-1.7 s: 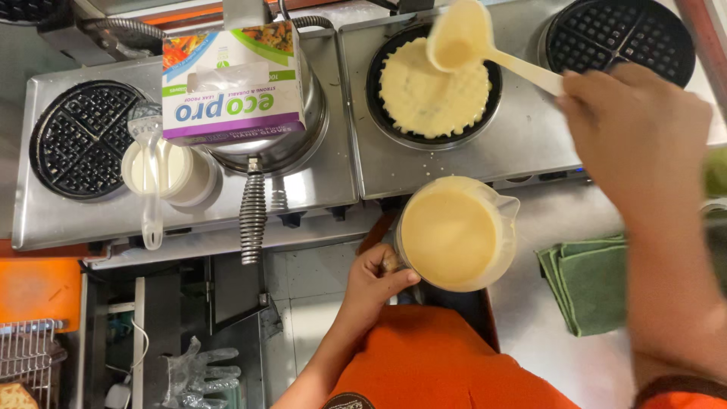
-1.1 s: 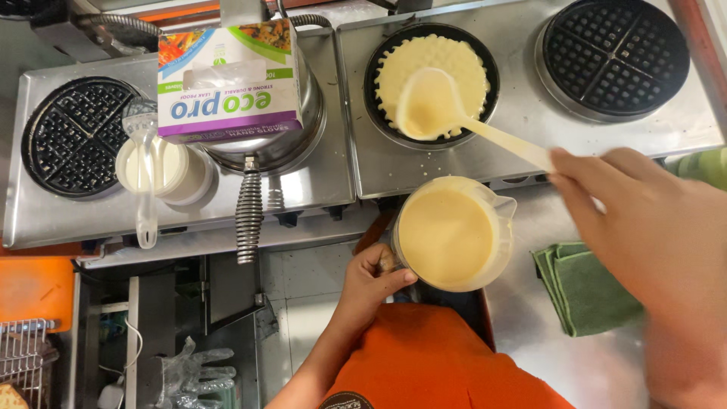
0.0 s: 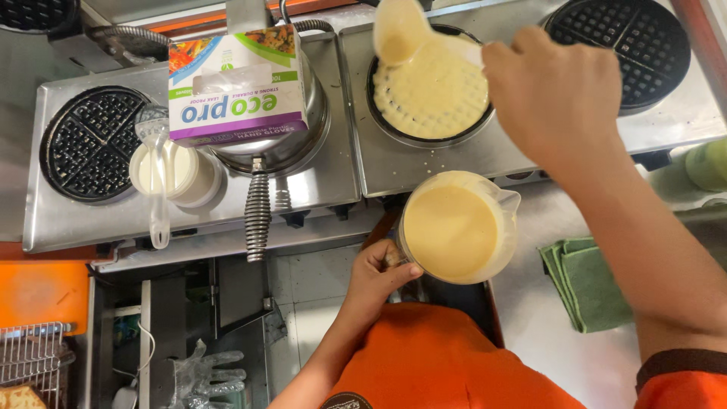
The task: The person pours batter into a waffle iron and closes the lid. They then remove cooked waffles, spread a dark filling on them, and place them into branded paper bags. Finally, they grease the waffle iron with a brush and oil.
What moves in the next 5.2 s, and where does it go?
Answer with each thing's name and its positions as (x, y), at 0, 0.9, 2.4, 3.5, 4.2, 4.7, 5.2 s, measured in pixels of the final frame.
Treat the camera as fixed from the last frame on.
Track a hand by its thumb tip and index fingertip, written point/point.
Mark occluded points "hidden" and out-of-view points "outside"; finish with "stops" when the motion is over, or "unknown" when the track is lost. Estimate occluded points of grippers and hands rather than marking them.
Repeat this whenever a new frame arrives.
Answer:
white plastic ladle: (429, 39) (464, 91) (465, 59) (506, 64) (454, 215) (385, 271) (346, 283)
clear plastic batter pitcher: (457, 227) (456, 223) (451, 223) (448, 227) (423, 246) (395, 303) (351, 313)
left hand: (417, 267)/(387, 272) (415, 265)/(388, 269) (411, 265)/(384, 269) (409, 269)/(382, 275) (387, 296)/(367, 303) (379, 363)/(358, 322) (334, 370)/(325, 334)
right hand: (499, 68)/(507, 73) (540, 142)/(538, 124) (531, 100)/(538, 92) (582, 120)/(592, 106) (635, 173)/(585, 154) unknown

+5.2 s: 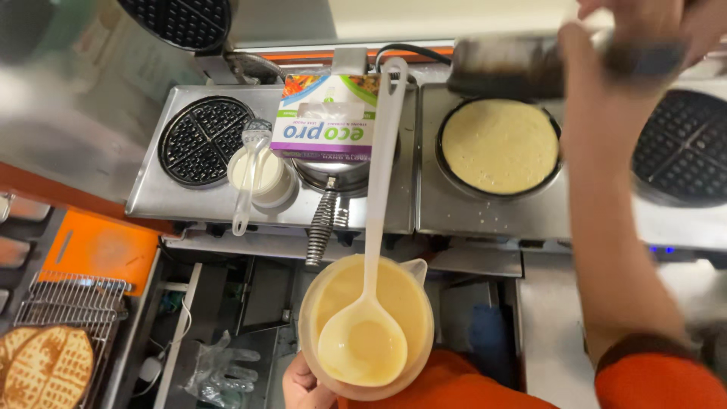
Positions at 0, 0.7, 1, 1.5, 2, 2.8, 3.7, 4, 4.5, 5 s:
white plastic ladle: (369, 298) (439, 339) (539, 369) (621, 393) (652, 376) (632, 362) outside outside outside outside
clear plastic batter pitcher: (367, 326) (429, 361) (519, 396) (607, 380) (632, 348) (638, 337) (637, 326) (640, 336) (597, 339) (583, 335)
left hand: (339, 374)/(338, 339) (370, 382)/(368, 356) (448, 398)/(415, 371) (531, 383)/(491, 358) (552, 358)/(516, 339) (560, 349)/(526, 335) (562, 340)/(523, 326) (562, 347)/(524, 332) (531, 348)/(499, 335) (518, 344)/(489, 328)

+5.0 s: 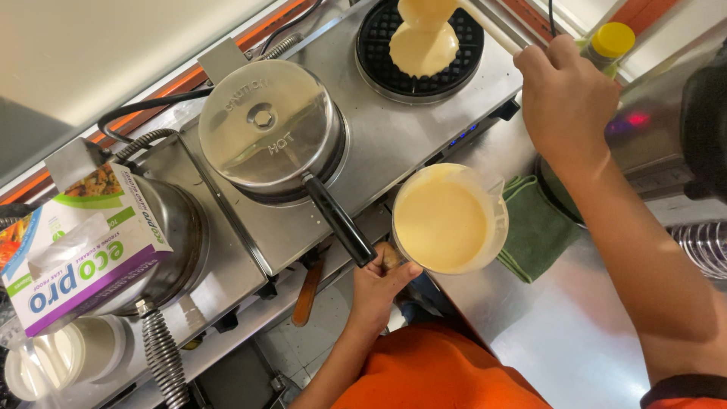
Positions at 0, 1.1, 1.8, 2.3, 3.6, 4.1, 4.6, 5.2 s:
white plastic ladle: (457, 5) (428, 36) (423, 18) (419, 26) (499, 30) (447, 18) (406, 10) (402, 11)
right hand: (541, 74)/(529, 79) (515, 44)/(514, 41) (510, 26)/(508, 29) (497, 41)/(499, 43) (579, 67)/(570, 64) unknown

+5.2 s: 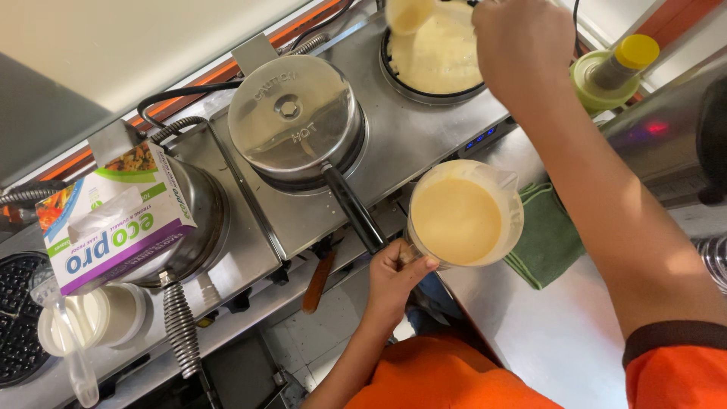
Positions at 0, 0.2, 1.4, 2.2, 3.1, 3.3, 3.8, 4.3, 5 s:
white plastic ladle: (429, 8) (441, 49) (461, 27) (517, 51) (500, 61) (477, 119) (619, 336) outside outside
clear plastic batter pitcher: (465, 212) (465, 210) (464, 208) (462, 212) (453, 228) (459, 241) (584, 348) outside outside
left hand: (432, 259)/(406, 269) (434, 258)/(407, 268) (432, 254)/(407, 265) (429, 255)/(402, 268) (420, 265)/(395, 277) (421, 279)/(395, 290) (506, 359)/(472, 346) (648, 343)/(613, 328) (648, 312)/(628, 305)
right hand: (489, 30)/(490, 32) (508, 76)/(504, 74) (530, 58)/(525, 63) (584, 92)/(578, 91) (556, 100)/(567, 92) (612, 199)/(610, 180) outside outside outside

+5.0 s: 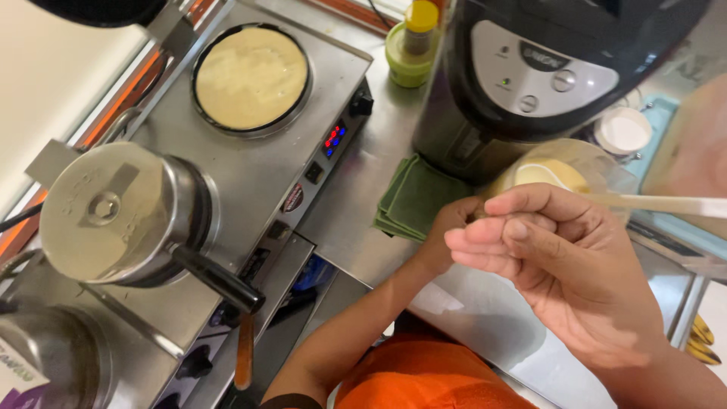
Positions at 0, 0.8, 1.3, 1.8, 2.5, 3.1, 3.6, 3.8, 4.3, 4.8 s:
white plastic ladle: (574, 198) (515, 204) (515, 204) (515, 204) (515, 204) hidden hidden hidden hidden hidden
clear plastic batter pitcher: (553, 182) (530, 194) (530, 194) (530, 194) (530, 194) (530, 194) hidden hidden hidden hidden
round steel waffle iron lid with black handle: (97, 9) hidden hidden hidden (260, 39) (260, 39) hidden hidden hidden hidden
left hand: (498, 225)/(484, 226) (287, 250)/(272, 256) (288, 242)/(278, 255) (281, 230)/(275, 241) (292, 233)/(278, 245) (286, 358)/(263, 356) outside outside outside outside
right hand: (519, 226)/(498, 208) (155, 42)/(143, 29) unknown

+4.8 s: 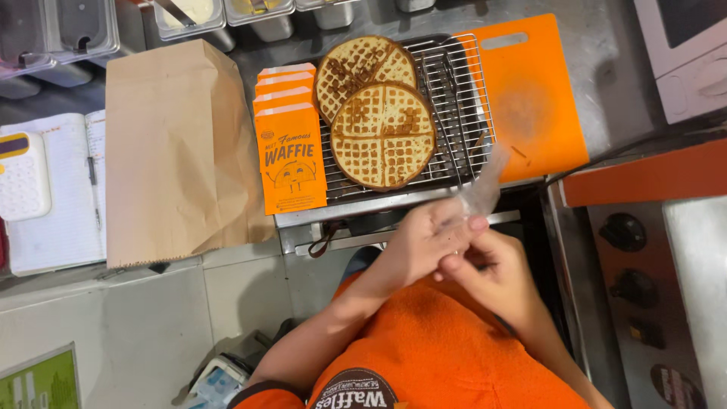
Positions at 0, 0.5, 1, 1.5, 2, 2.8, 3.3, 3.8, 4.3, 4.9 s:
clear plastic glove: (477, 199) (402, 147) (371, 137) (352, 134) (342, 113) hidden hidden hidden hidden hidden
metal tongs: (450, 119) (450, 119) (450, 119) (450, 119) (433, 110) (407, 95) (448, 123) (546, 61) (477, 92) (426, 160)
round golden waffle: (383, 135) (383, 135) (383, 135) (383, 135) (383, 135) (346, 134) (387, 93) (533, 14) (455, 64) (348, 118)
round golden waffle: (363, 70) (363, 70) (363, 70) (363, 70) (363, 70) (363, 70) (350, 64) (338, 57) (330, 74) (288, 86)
left hand: (469, 222)/(463, 232) (409, 171)/(410, 188) (382, 161)/(387, 192) (339, 179)/(311, 185) (296, 148)/(346, 130) (350, 119)/(341, 79) (362, 77)/(373, 62) (337, 66)/(324, 46) (356, 97)/(345, 60) (345, 95)/(326, 63)
right hand: (457, 250)/(452, 255) (457, 189)/(451, 214) (398, 197)/(397, 206) (405, 173)/(408, 190) (333, 211)/(341, 205) (419, 128)/(425, 102) (464, 137)/(464, 106) (525, 75)/(535, 74) (484, 107)/(495, 101) (451, 166)/(449, 147)

